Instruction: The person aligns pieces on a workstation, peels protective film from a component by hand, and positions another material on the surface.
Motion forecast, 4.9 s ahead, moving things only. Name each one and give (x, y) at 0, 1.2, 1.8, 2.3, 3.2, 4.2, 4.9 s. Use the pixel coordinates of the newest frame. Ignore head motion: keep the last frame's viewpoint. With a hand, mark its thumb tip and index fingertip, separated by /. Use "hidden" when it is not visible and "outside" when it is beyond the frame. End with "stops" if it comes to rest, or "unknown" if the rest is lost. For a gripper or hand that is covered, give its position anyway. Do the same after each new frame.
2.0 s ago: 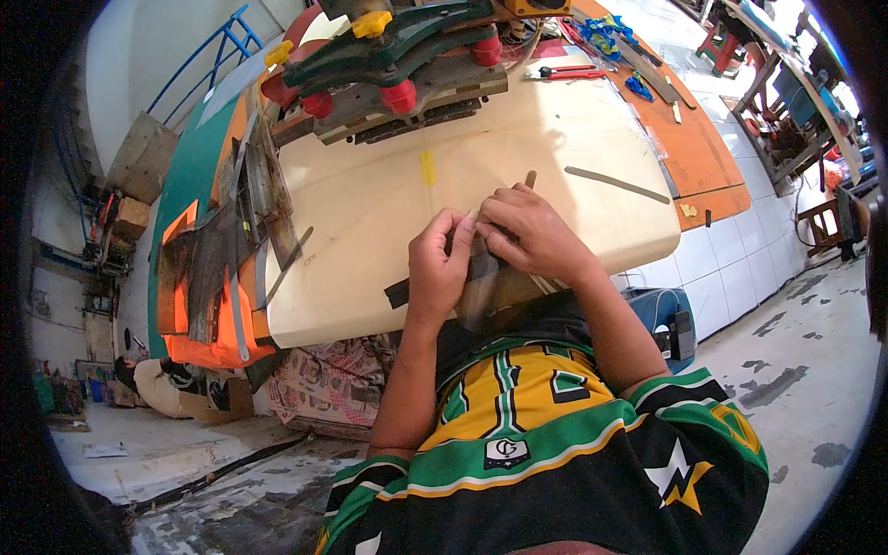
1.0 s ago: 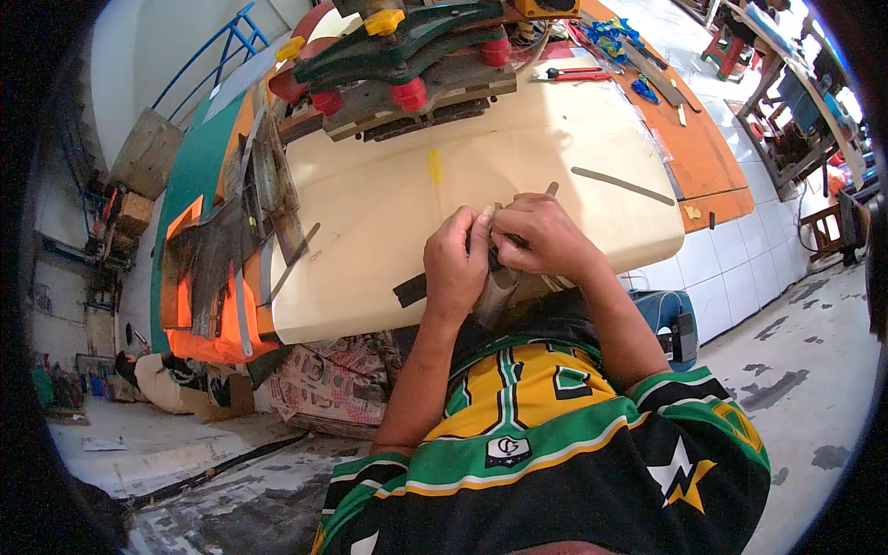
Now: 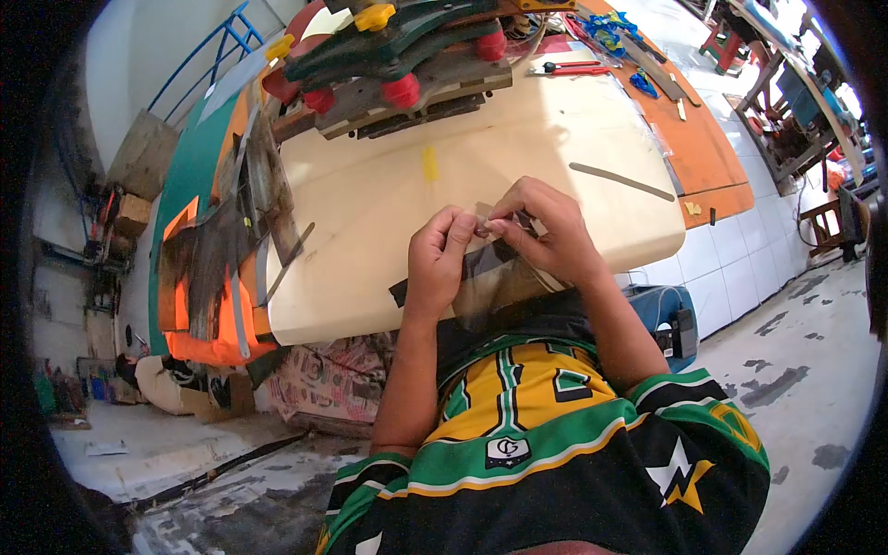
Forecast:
translucent brown slotted film sheet: (488, 277) (483, 287) (488, 290) (484, 285) (463, 278) (467, 316) (481, 216)
narrow brown film strip with rounded ends: (524, 222) hidden hidden hidden hidden (506, 242) (597, 231)
left hand: (469, 212)/(479, 230) (472, 217)/(474, 236) (488, 216)/(488, 236) (480, 237)/(481, 252) (392, 217)/(414, 248) (464, 292)/(475, 292) (390, 219)/(376, 190)
right hand: (494, 225)/(501, 216) (493, 247)/(506, 230) (489, 250)/(499, 240) (487, 264)/(490, 264) (556, 231)/(532, 235) (502, 276)/(519, 266) (584, 160)/(581, 175)

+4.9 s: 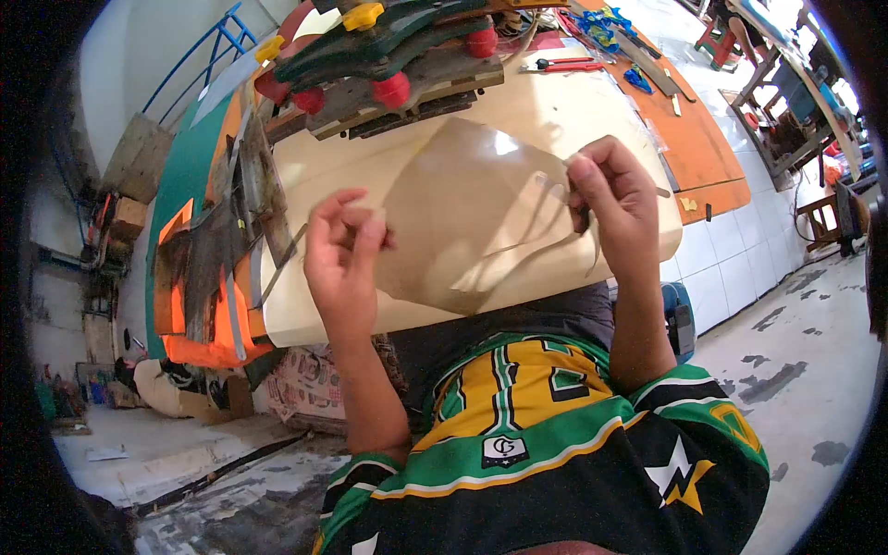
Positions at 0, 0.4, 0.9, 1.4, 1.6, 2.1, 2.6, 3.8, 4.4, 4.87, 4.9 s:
translucent brown slotted film sheet: (472, 215) (467, 227) (451, 188) (445, 188) (440, 188) (436, 178) (418, 144) stops
narrow brown film strip with rounded ends: (588, 229) (573, 205) (576, 172) stops
left hand: (380, 220)/(367, 191) (441, 262)/(421, 234) (442, 228)/(428, 178) (469, 260)/(452, 207) (444, 267)/(425, 218) (404, 266)/(394, 231) (381, 207)/(374, 176) (385, 199)/(364, 169) stops
right hand: (576, 157)/(573, 173) (559, 188)/(564, 174) (532, 222)/(517, 190) (491, 250)/(488, 192) (497, 253)/(500, 189) (510, 239)/(522, 191) (481, 192)/(495, 141) (474, 189)/(494, 137) unknown

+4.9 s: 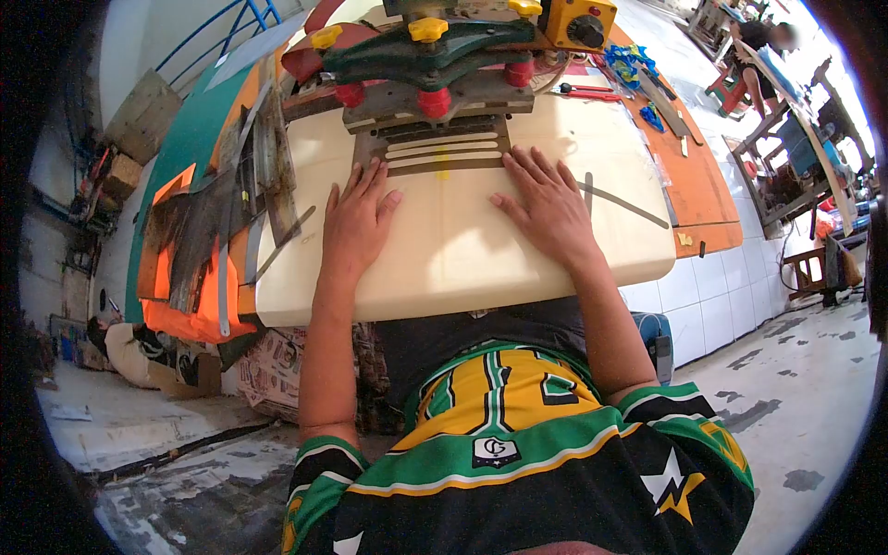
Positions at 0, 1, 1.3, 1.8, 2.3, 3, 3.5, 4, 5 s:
left hand: (397, 194)/(380, 164) (394, 194)/(379, 168) (394, 195)/(377, 169) (392, 200)/(385, 183) stops

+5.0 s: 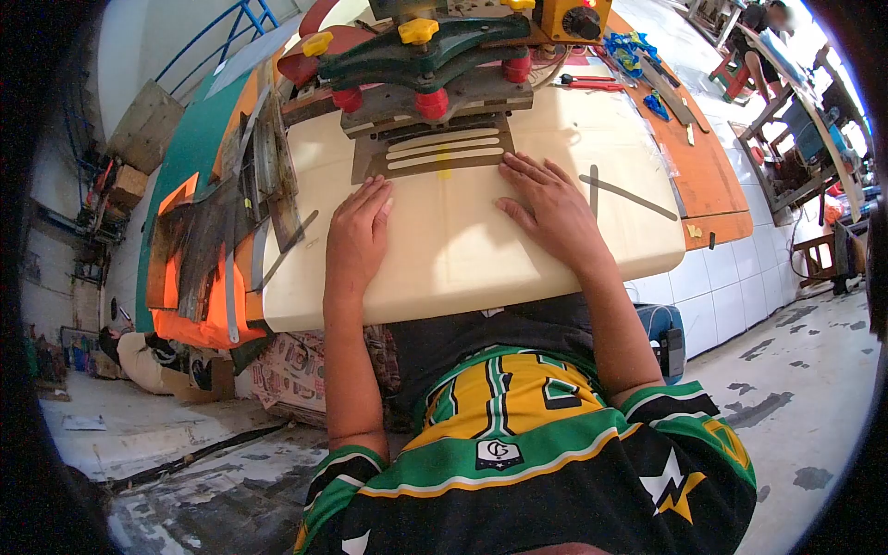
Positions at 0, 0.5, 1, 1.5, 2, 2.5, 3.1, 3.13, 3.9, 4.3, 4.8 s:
left hand: (387, 202)/(387, 184) (392, 203)/(385, 175) (396, 204)/(388, 176) (396, 204)/(388, 177) (386, 199)/(366, 174) (393, 203)/(377, 170) (400, 209)/(394, 174) (400, 210)/(394, 175) (414, 225)/(412, 184) (412, 225)/(410, 182) (386, 204)/(383, 175)

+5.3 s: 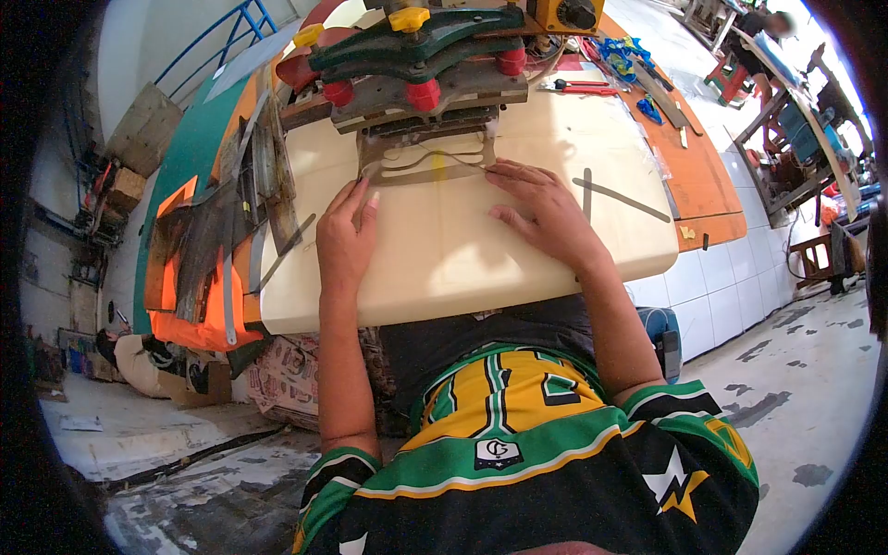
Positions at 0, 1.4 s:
right hand: (496, 212)/(491, 177) (509, 201)/(500, 194)

